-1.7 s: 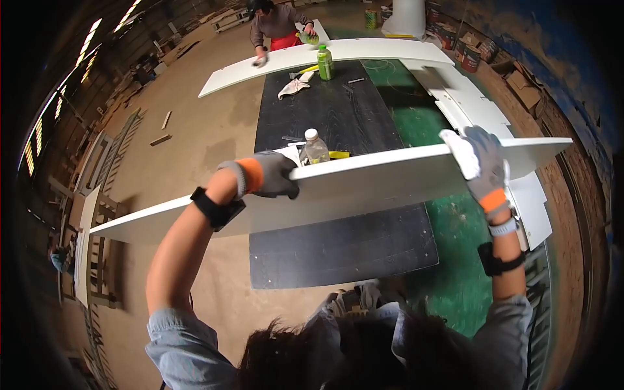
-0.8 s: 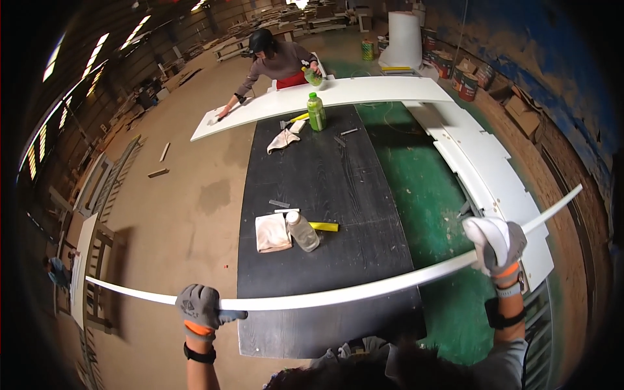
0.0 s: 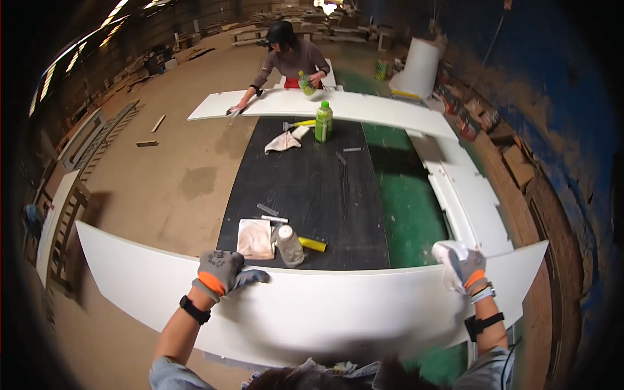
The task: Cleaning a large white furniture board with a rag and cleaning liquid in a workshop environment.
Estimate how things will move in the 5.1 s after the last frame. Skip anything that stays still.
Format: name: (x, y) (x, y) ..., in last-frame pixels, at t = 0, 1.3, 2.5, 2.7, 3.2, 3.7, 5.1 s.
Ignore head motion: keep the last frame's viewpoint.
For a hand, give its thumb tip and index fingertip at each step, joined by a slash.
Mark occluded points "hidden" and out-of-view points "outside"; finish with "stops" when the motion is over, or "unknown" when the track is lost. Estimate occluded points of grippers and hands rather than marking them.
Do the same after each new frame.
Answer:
large white furniture board: (336, 314) (300, 328) (319, 337) (328, 343) stops
white cloth: (449, 258) (412, 265) (419, 267) (396, 265) (344, 327) (275, 361) (341, 254)
left hand: (263, 279)/(234, 271) (276, 284)/(265, 286) (291, 307)/(282, 305) (304, 328)/(289, 326) (323, 311)/(325, 306) (246, 340)/(244, 320) (236, 246)/(231, 241)
right hand: (450, 259)/(461, 256) (408, 258)/(416, 257) (430, 256)/(415, 251) (419, 254)/(399, 247) (363, 310)/(338, 306) (294, 328)/(260, 324) (352, 292)/(356, 283)

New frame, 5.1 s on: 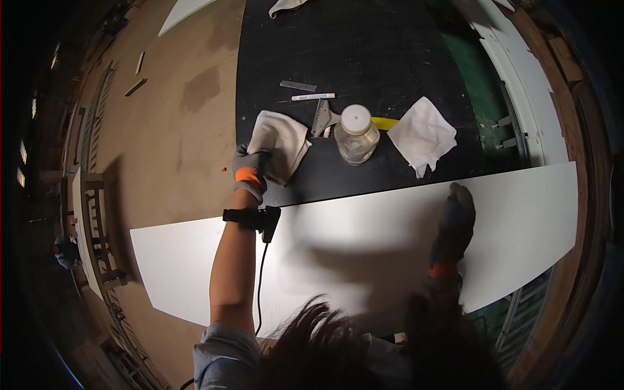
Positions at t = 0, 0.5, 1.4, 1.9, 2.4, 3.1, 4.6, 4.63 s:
stained beige rag: (280, 144) (270, 308) (419, 296) (455, 278) (341, 334) (200, 386) (152, 341) (154, 341)
clear plastic bottle with white cap: (357, 136) (357, 136) (357, 136) (355, 134) (212, 364) (196, 384) (150, 306) (149, 303)
left hand: (265, 149)/(256, 144) (246, 290)/(249, 257) (367, 176)/(325, 133) (371, 150)/(342, 116) (236, 362)/(207, 333) (211, 380)/(189, 374) (166, 309)/(150, 289) (166, 306)/(151, 286)
right hand: (454, 200)/(456, 184) (306, 290)/(296, 242) (449, 308)/(442, 283) (477, 281)/(460, 262) (387, 302)/(347, 284) (206, 367)/(200, 350) (175, 327)/(166, 308) (179, 329)/(169, 309)

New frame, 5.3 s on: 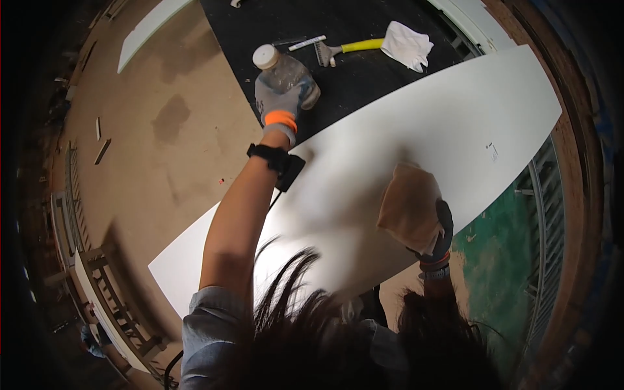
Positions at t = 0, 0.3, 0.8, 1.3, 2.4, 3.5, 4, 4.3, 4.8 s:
stained beige rag: (409, 207) (416, 183) (307, 150) (306, 153) (273, 167) (156, 259) (165, 274) (229, 331) (198, 313)
clear plastic bottle with white cap: (288, 76) (306, 59) (308, 67) stops
left hand: (303, 80)/(270, 69) (320, 69)/(290, 54) (206, 291)/(188, 295) (209, 327)/(201, 336) (207, 330)/(216, 330) (211, 331)/(216, 329) (220, 334)/(224, 331) (220, 334)/(227, 327) (204, 331)/(217, 321)
right hand: (443, 203)/(422, 189) (453, 180)/(429, 166) (284, 180)/(290, 151) (280, 172)/(292, 144) (252, 185)/(263, 159) (167, 276)/(159, 258) (178, 291)/(169, 274) (242, 348)/(228, 334) (208, 326)/(194, 312)

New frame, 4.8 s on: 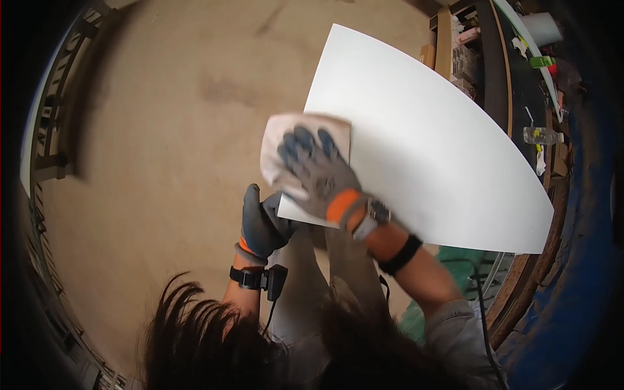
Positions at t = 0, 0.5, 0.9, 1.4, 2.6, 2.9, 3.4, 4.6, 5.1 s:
stained beige rag: (302, 151) (411, 108) (441, 76) (417, 86) (499, 251) (357, 211) (510, 251) (457, 130) (505, 149)
left hand: (260, 188)/(303, 188) (293, 196)/(289, 193) (265, 188)/(273, 192) (230, 182)/(241, 181) (239, 158)/(236, 158) (208, 157)/(219, 166) (396, 233)/(396, 245) (381, 237)/(380, 242) (352, 235)/(349, 238)
right hand: (292, 184)/(292, 145) (380, 123)/(404, 101) (422, 71)/(437, 63) (401, 104)/(408, 77) (483, 242)/(494, 240) (341, 241)/(350, 211) (500, 248)/(507, 248) (450, 152)/(451, 129) (497, 153)/(504, 143)

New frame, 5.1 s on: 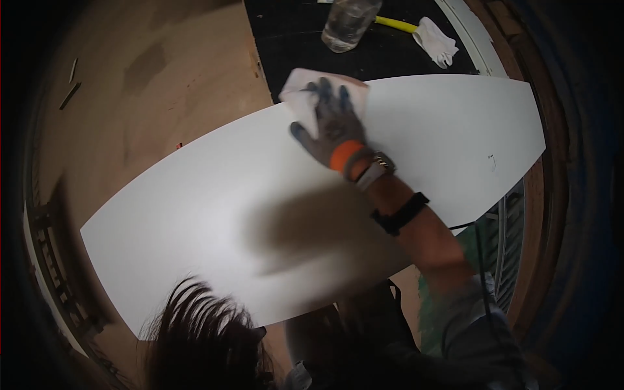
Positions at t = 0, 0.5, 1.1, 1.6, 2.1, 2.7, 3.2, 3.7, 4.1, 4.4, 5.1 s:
white cloth: (436, 42) (436, 42) (436, 42) (436, 42) (436, 42) (436, 42) (436, 42) (436, 42) (436, 42) (434, 35) (421, 30)
stained beige rag: (322, 97) (484, 90) (381, 92) (345, 165) (472, 191) (478, 203) (477, 124) (436, 72) (441, 81) (446, 88) (452, 83)
left hand: (243, 301)/(251, 299) (267, 295)/(274, 289) (275, 291)/(279, 279) (279, 301)/(281, 293) (294, 294)/(301, 286) (297, 282)/(287, 275) (298, 276)/(280, 268) (257, 309)/(256, 291) (384, 152)/(357, 134) (451, 52)/(434, 38) (423, 142)/(395, 127)
right hand: (303, 124)/(317, 89) (468, 93)/(483, 87) (379, 121)/(368, 90) (359, 203)/(339, 175) (449, 218)/(454, 193) (464, 223)/(471, 199) (475, 141)/(483, 125) (429, 90)/(426, 66) (433, 106)/(425, 80) (439, 110)/(431, 87) (450, 103)/(442, 79)

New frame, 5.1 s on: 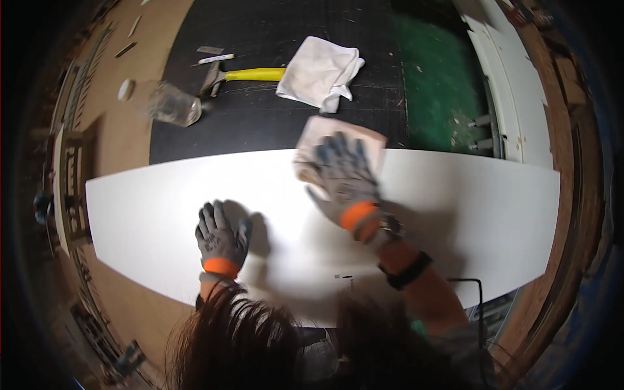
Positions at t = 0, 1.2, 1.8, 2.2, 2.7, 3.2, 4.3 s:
stained beige rag: (338, 154) hidden (484, 157) (553, 173) (543, 256) (469, 280) (372, 281)
left hand: (242, 222)/(212, 200) (280, 255)/(247, 243) (260, 246)/(230, 238) (346, 223)/(326, 224) (389, 238)/(385, 248) (338, 280)/(350, 271) (271, 287)/(291, 286)
right hand: (314, 183)/(321, 147) (448, 143)/(460, 128) (468, 164)/(475, 140) (545, 172)/(550, 163) (538, 264)/(540, 254) (450, 301)/(465, 281) (350, 298)/(365, 278)

